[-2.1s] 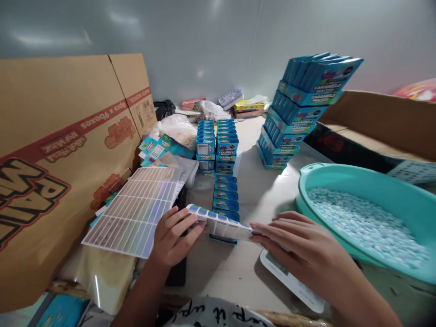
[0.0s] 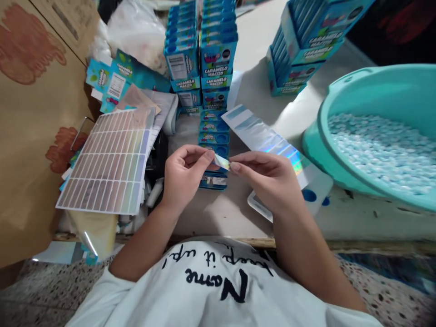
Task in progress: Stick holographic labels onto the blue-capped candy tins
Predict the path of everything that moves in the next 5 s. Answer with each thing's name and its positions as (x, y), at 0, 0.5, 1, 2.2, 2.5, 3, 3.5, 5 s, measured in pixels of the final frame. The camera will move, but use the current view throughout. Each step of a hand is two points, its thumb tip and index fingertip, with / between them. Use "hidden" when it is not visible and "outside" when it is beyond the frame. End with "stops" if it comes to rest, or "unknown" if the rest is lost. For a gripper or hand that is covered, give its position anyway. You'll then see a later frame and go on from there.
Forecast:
folded holographic label sheet: (267, 145) (267, 145) (267, 145) (255, 134) (250, 177) (251, 185) (273, 127) (281, 139)
holographic label: hidden hidden hidden hidden hidden hidden (203, 171) (223, 152)
left hand: (216, 151)/(209, 157) (213, 161)/(208, 165) (214, 163)/(205, 162) (187, 158)/(187, 151) (217, 164)/(222, 146) (207, 172)/(211, 162) (189, 177)/(191, 180) (215, 148)/(208, 133)
right hand: (228, 165)/(229, 163) (229, 162)/(229, 152) (231, 162)/(230, 151) (289, 149)/(278, 138) (291, 188)/(265, 175) (289, 194)/(270, 183) (304, 145)/(297, 139) (230, 145)/(225, 131)

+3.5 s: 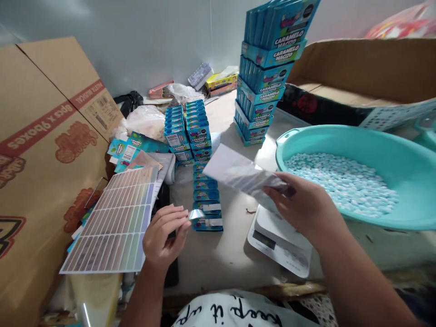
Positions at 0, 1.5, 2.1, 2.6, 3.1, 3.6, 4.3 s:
folded holographic label sheet: (244, 174) (255, 181) (246, 176) (224, 183) (238, 216) (232, 214) (234, 212)
holographic label: (196, 214) (215, 194) stops
left hand: (187, 221)/(188, 223) (207, 192)/(200, 180) (184, 199)/(185, 193) (199, 203)/(205, 191) (213, 213)/(218, 205) (210, 213)/(216, 204) (204, 223)/(207, 226)
right hand: (267, 186)/(262, 181) (218, 189)/(213, 178) (247, 176)/(251, 165) (256, 192)/(238, 183) (252, 211)/(233, 204) (253, 222)/(226, 212) (252, 211)/(235, 202)

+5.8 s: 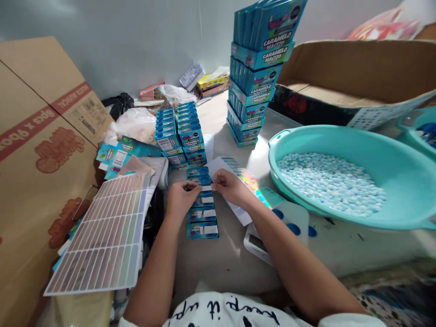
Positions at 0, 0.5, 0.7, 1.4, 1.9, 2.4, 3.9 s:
folded holographic label sheet: (244, 184) (244, 184) (237, 184) (226, 225) (230, 244) (242, 166) (237, 192)
holographic label: hidden hidden hidden hidden hidden (219, 245) (201, 179)
left hand: (201, 186)/(198, 187) (190, 189)/(186, 186) (181, 196)/(180, 195) (202, 219)/(209, 206) (202, 238)/(209, 232) (208, 242)/(204, 250) (191, 178)/(188, 174)

